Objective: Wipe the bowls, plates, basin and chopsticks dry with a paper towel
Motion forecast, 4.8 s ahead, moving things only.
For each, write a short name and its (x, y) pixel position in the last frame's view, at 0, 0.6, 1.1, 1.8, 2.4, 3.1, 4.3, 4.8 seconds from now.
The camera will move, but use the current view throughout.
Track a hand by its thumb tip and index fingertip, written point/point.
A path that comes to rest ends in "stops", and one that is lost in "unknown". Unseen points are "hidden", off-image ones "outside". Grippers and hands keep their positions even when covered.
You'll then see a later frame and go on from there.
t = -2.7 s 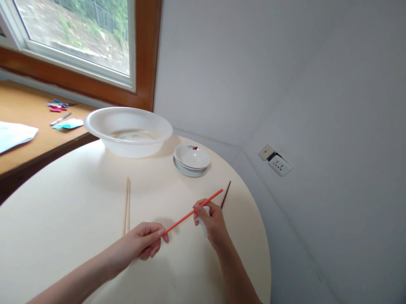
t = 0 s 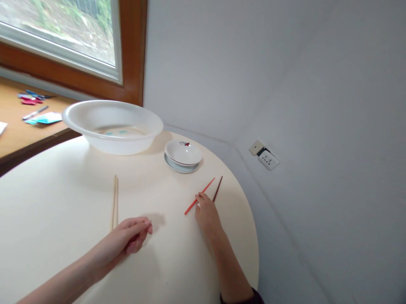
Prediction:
red chopstick: (200, 196) (209, 194) (209, 195) (210, 195) (211, 191) (212, 195) (217, 200) (216, 201)
dark brown chopstick: (217, 190) (217, 190) (217, 190) (219, 187) (216, 187) (216, 191) (218, 202) (216, 204)
right hand: (200, 203)/(194, 195) (206, 200)/(201, 195) (207, 196)/(202, 194) (209, 196)/(205, 192) (210, 196)/(207, 194) (213, 200)/(215, 194) (217, 197)/(218, 196) (208, 192)/(207, 194)

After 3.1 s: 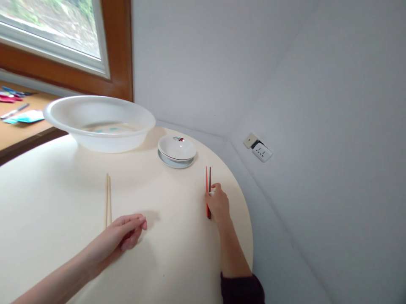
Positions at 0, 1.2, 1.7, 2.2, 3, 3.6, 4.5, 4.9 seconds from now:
dark brown chopstick: (210, 184) (213, 196) stops
white paper towel: hidden hidden hidden (176, 203) (165, 211) (165, 210) (164, 208) (161, 208)
light wooden chopstick: (107, 200) (107, 200) (107, 200) (107, 200) (107, 200) (98, 197) (89, 193) (89, 193)
left hand: (148, 215)/(145, 231) (148, 215)/(145, 231) (150, 213)/(146, 228) (133, 201)/(128, 215) (116, 209)/(109, 219) (105, 204)/(103, 214) (118, 212)/(112, 218) (114, 215)/(113, 220)
right hand: (209, 193)/(211, 187) (212, 191)/(214, 190) (203, 186)/(202, 188) (167, 201)/(168, 194) (162, 217)/(161, 209) (165, 212)/(165, 212) (168, 202)/(166, 198) (163, 213)/(164, 194)

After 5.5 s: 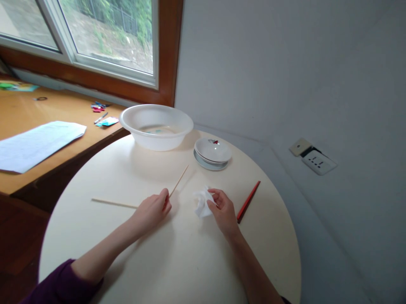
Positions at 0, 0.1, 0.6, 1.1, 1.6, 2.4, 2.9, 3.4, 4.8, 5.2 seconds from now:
white paper towel: (204, 203) (204, 202) (204, 202) (203, 204) (203, 203) (201, 200) (196, 202) (198, 203) (204, 211) (230, 194)
light wooden chopstick: (176, 184) (176, 186) (176, 182) (167, 195) (175, 195) (197, 192) (194, 192) (193, 192) (223, 197) (219, 209)
light wooden chopstick: (115, 203) (113, 206) (109, 209) (101, 209) (155, 182) (159, 182) stops
left hand: (166, 203)/(166, 205) (167, 202)/(167, 204) (166, 198)/(166, 200) (153, 207)/(154, 207) (150, 205)/(157, 207) (189, 207)/(190, 216) (191, 208)/(190, 218) (192, 209)/(189, 221) (197, 216)/(185, 230) (199, 219)/(183, 232)
right hand: (207, 201)/(208, 192) (208, 201)/(209, 192) (208, 201)/(209, 192) (207, 201)/(208, 193) (208, 201)/(209, 192) (205, 200)/(207, 193) (205, 202)/(210, 191) (209, 210)/(212, 197) (196, 213)/(198, 215) (224, 195)/(226, 193)

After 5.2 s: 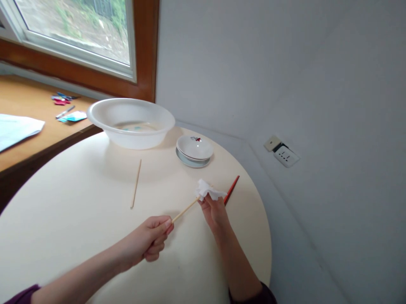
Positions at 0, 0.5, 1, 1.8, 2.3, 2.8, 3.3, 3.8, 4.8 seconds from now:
white paper towel: (210, 191) (213, 188) (203, 193) (181, 208) (179, 210) (202, 195) (210, 192) (212, 192) (208, 198)
light wooden chopstick: (185, 209) (187, 208) (158, 190) (179, 192) (187, 196) (179, 207) (182, 206) (184, 212) (181, 199)
left hand: (178, 219)/(162, 233) (176, 217)/(164, 232) (150, 191)/(151, 186) (167, 207)/(167, 221) (171, 220)/(170, 230) (170, 215)/(169, 226) (168, 216)/(170, 224) (170, 216)/(164, 229) (169, 209)/(167, 222)
right hand: (204, 192)/(206, 189) (205, 191)/(207, 190) (199, 199)/(199, 202) (174, 212)/(172, 214) (172, 216)/(176, 206) (193, 198)/(198, 192) (202, 193)/(201, 189) (207, 199)/(202, 196) (202, 196)/(205, 206)

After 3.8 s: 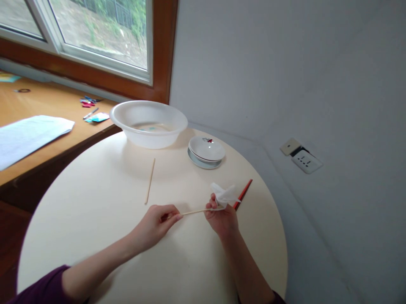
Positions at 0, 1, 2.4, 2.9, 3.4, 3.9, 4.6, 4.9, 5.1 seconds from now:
white paper towel: (225, 194) (221, 200) (211, 204) (208, 209) hidden hidden hidden hidden hidden
light wooden chopstick: (195, 212) (192, 198) (194, 200) (201, 201) (255, 191) (232, 186) (230, 195) stops
left hand: (182, 214)/(175, 226) (181, 207)/(179, 220) (187, 212)/(184, 223) (187, 211)/(181, 223) (185, 211)/(179, 223) stops
right hand: (220, 200)/(214, 197) (214, 197)/(216, 207) (209, 199)/(209, 187) (204, 193)/(200, 196) (253, 185)/(248, 179) (232, 191)/(224, 183) (232, 197)/(224, 191) (233, 196)/(226, 193) (234, 196)/(227, 193)

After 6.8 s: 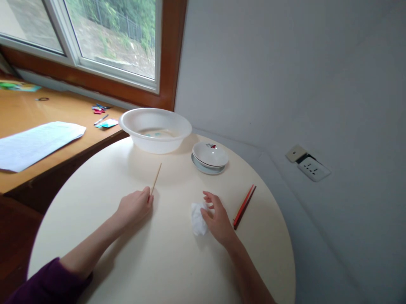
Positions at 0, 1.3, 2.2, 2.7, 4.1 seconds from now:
white paper towel: (199, 219) (194, 206) (185, 207) (190, 206) (218, 200)
light wooden chopstick: (154, 182) (195, 192) (205, 199) (205, 198) (195, 201)
left hand: (153, 196)/(149, 200) (184, 207)/(179, 217) (186, 211)/(178, 223) (185, 209)/(176, 225) (175, 200)/(164, 216)
right hand: (205, 210)/(203, 193) (199, 201)/(193, 201) (183, 210)/(180, 213) (191, 205)/(187, 207) (222, 195)/(221, 196)

